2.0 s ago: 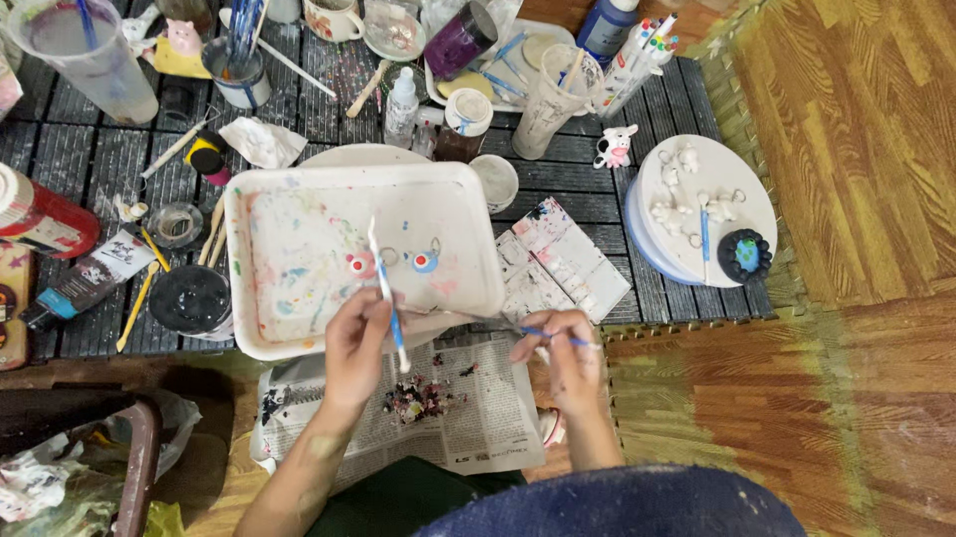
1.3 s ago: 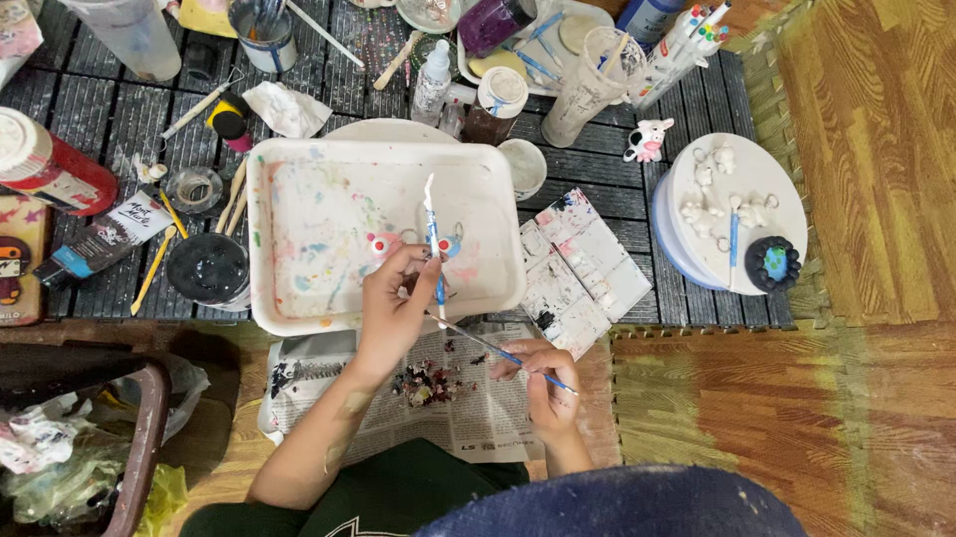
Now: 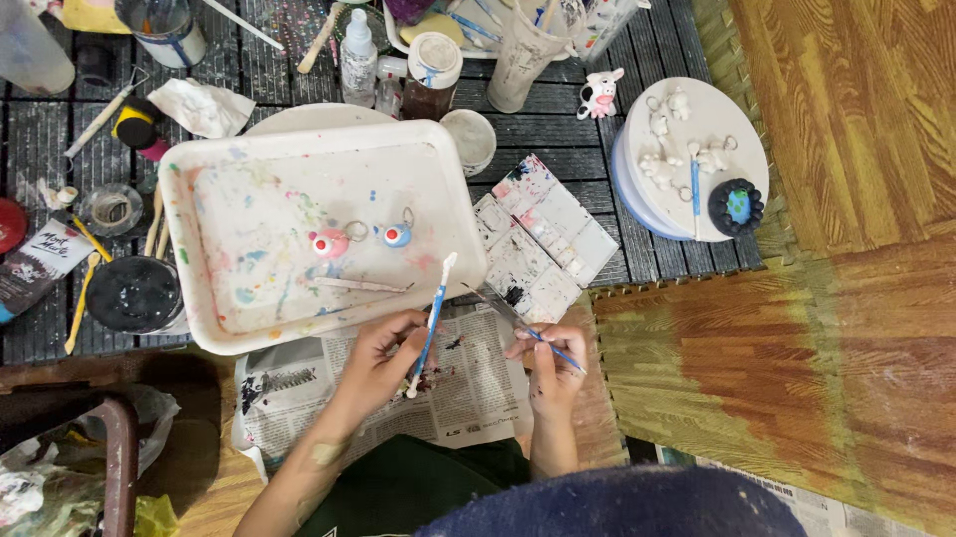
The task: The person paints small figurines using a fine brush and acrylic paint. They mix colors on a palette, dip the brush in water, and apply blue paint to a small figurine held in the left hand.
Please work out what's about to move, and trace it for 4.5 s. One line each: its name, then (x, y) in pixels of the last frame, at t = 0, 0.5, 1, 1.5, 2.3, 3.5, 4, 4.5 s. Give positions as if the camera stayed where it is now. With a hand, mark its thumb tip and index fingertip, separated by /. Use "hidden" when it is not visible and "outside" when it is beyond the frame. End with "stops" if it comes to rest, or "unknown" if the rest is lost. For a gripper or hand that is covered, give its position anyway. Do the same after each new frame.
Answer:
blue sculpting tool with white tips: (432, 325) (455, 335) (492, 330) (526, 316) (502, 293) (521, 280) stops
fine blue-handled paintbrush: (526, 328) (536, 332) (560, 339) (583, 331) (583, 271) (586, 307) (588, 294) (585, 298)
left hand: (425, 332)/(439, 332) (450, 342)/(458, 344) (487, 340)/(493, 342) (524, 318)/(526, 325) (501, 294)/(505, 298) (522, 297)/(513, 290) (527, 302)/(521, 300) (524, 299)/(521, 296)
right hand: (540, 343)/(543, 338) (545, 345)/(552, 341) (567, 352)/(576, 349) (587, 338)/(594, 337) (593, 275)/(594, 276) (592, 310)/(598, 311) stops

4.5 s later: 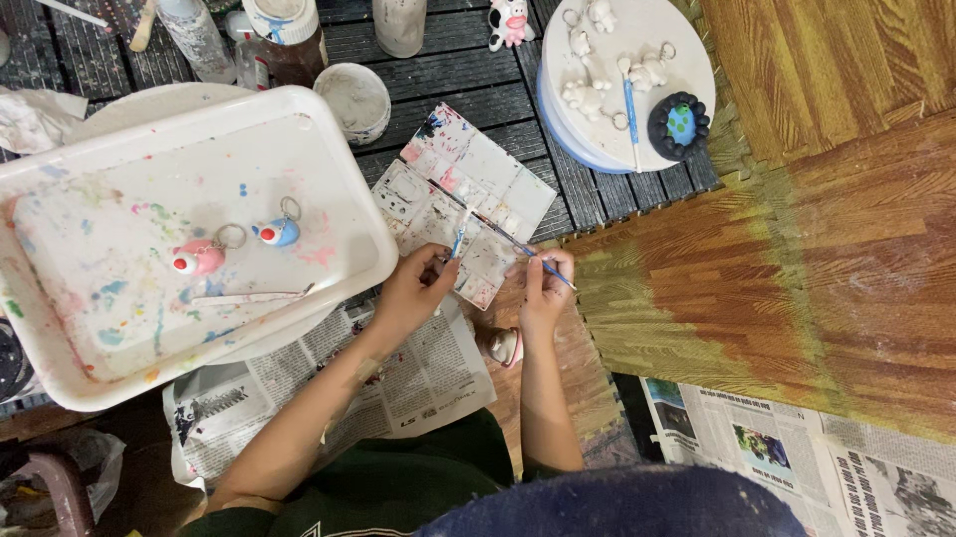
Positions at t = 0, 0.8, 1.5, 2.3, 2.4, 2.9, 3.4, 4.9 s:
blue sculpting tool with white tips: (456, 251) (458, 256) (459, 260) (427, 254) (427, 255) (428, 256) (429, 255) (445, 266)
fine blue-handled paintbrush: (529, 252) (547, 256) (545, 255) (535, 224) (535, 222) (536, 208) (534, 207) (530, 278)
left hand: (458, 268)/(457, 265) (458, 275)/(449, 264) (455, 278)/(448, 262) (432, 280)/(422, 265) (431, 278)/(421, 264) (430, 279)/(419, 261) (430, 280)/(420, 263) (447, 279)/(428, 276)
right hand: (534, 259)/(542, 258) (555, 263)/(562, 263) (553, 260)/(561, 259) (544, 225)/(545, 226) (545, 221)/(545, 223) (540, 210)/(544, 209) (540, 207)/(541, 208) (534, 284)/(539, 279)

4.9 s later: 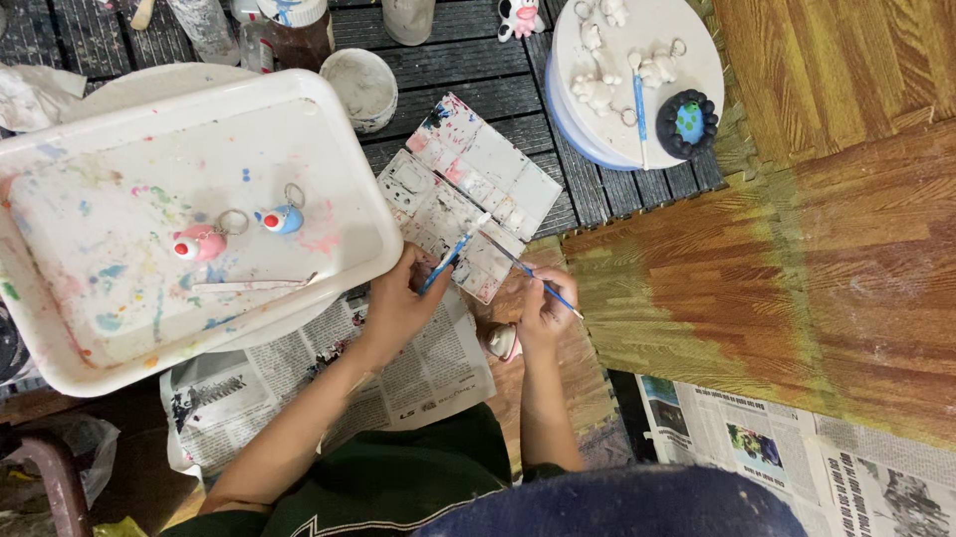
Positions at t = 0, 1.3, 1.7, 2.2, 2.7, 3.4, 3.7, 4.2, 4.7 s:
fine blue-handled paintbrush: (532, 273) (549, 283) (534, 288) (534, 283) (541, 288) (546, 276) (552, 278) (549, 287) (540, 282)
right hand: (535, 280)/(540, 274) (555, 291)/(560, 287) (539, 293)/(545, 292) (541, 291)/(547, 286) (554, 294)/(556, 293) (556, 283)/(557, 279) (561, 284)/(563, 281) (558, 293)/(560, 292) (548, 288)/(551, 286)

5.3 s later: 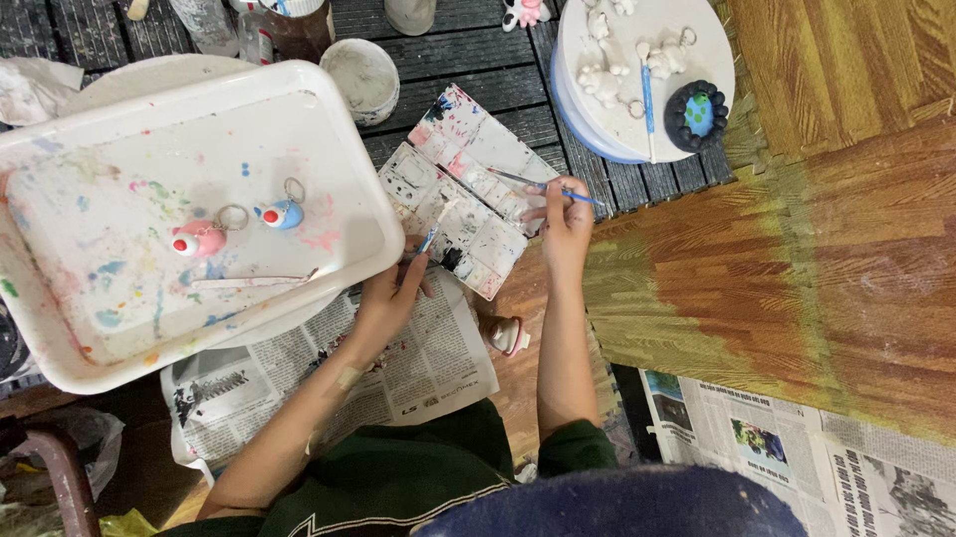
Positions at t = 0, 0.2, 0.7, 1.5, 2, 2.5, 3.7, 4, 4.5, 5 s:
blue sculpting tool with white tips: (427, 242) (428, 242) (429, 241) (430, 242) (461, 257) (528, 170) (455, 193) (427, 202) stops
fine blue-handled paintbrush: (548, 188) (543, 181) (544, 179) (581, 197) (502, 286) (586, 197) (418, 178) (337, 200) (204, 259) (131, 295)
left hand: (425, 260)/(428, 247) (426, 259)/(428, 248) (425, 259)/(428, 250) (425, 262)/(426, 251) (452, 265)/(471, 258) (451, 294)/(462, 279) outside outside outside outside
right hand: (554, 183)/(550, 186) (552, 175)/(547, 179) (551, 175)/(548, 178) (586, 200)/(576, 193) (452, 302)/(488, 296) (541, 208)/(562, 208) (429, 190)/(415, 173) (356, 213)/(331, 206) (223, 288)/(201, 290) (149, 338)/(121, 329)

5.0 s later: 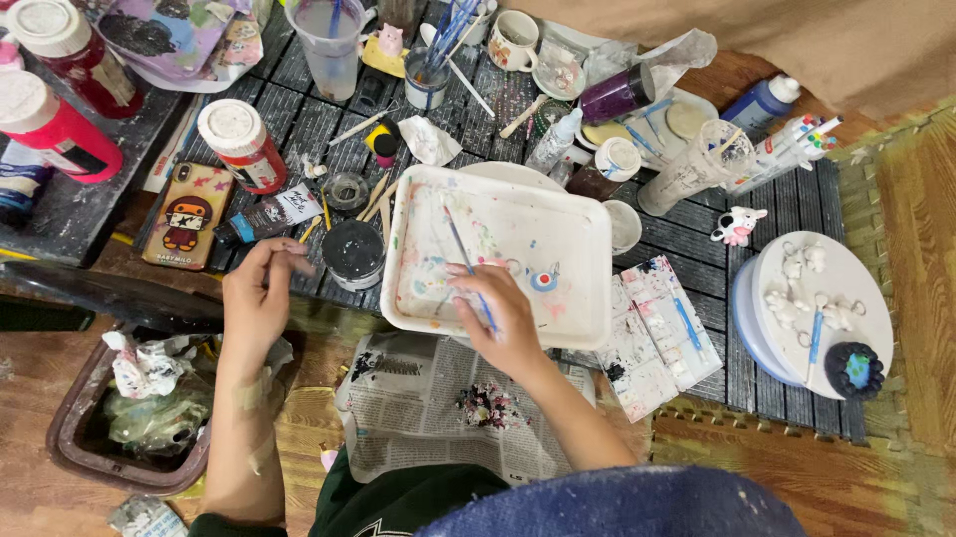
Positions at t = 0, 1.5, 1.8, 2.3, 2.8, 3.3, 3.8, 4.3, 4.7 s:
fine blue-handled paintbrush: (471, 272) (59, 220) (100, 205) (566, 271) (649, 352) (706, 409) (681, 396) (682, 374) (693, 375)
dark blue and white paint tube: (19, 179) outside outside (535, 230) (654, 356) (694, 437) (679, 452) (664, 427) (668, 421)
left hand: (286, 258)/(303, 247) outside outside (487, 286)/(472, 241) (587, 343)/(594, 374) (631, 437)/(626, 454) (636, 445)/(630, 478) (615, 409)/(620, 426) (593, 428)/(603, 425)
right hand: (455, 300)/(456, 286) (76, 278)/(45, 247) (100, 257)/(77, 224) (525, 229)/(569, 245) (651, 349)/(664, 324) (706, 439)/(694, 425) (716, 466)/(689, 453) (717, 458)/(684, 419) (727, 450)/(705, 398)

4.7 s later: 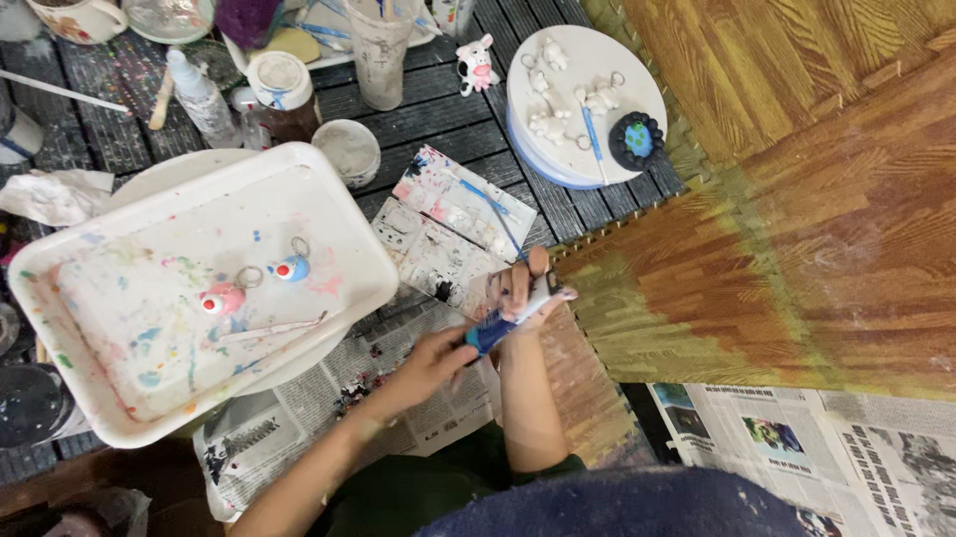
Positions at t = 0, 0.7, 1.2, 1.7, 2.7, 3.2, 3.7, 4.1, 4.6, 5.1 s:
fine blue-handled paintbrush: (515, 246) (501, 238) (508, 290) (512, 306) (475, 336) (476, 336) (483, 324) (533, 284) (509, 232) (502, 224)
dark blue and white paint tube: (508, 318) (468, 313) (337, 297) (310, 293) (295, 297) (301, 298) (302, 300) (287, 307) stops
left hand: (471, 354)/(482, 341) (463, 358)/(447, 316) (346, 303)/(365, 289) (320, 294)/(339, 279) (309, 297)/(326, 280) (320, 301)/(333, 286) (321, 302)/(322, 283) (313, 305)/(320, 288) stops
right hand: (578, 289)/(536, 260) (477, 268)/(489, 281) (566, 296)/(519, 264) (535, 328)/(537, 330) (505, 338)/(510, 335) (505, 338)/(507, 333) (513, 317)/(509, 314) (541, 272)/(534, 274) (513, 231)/(515, 232) (502, 220)/(504, 223)

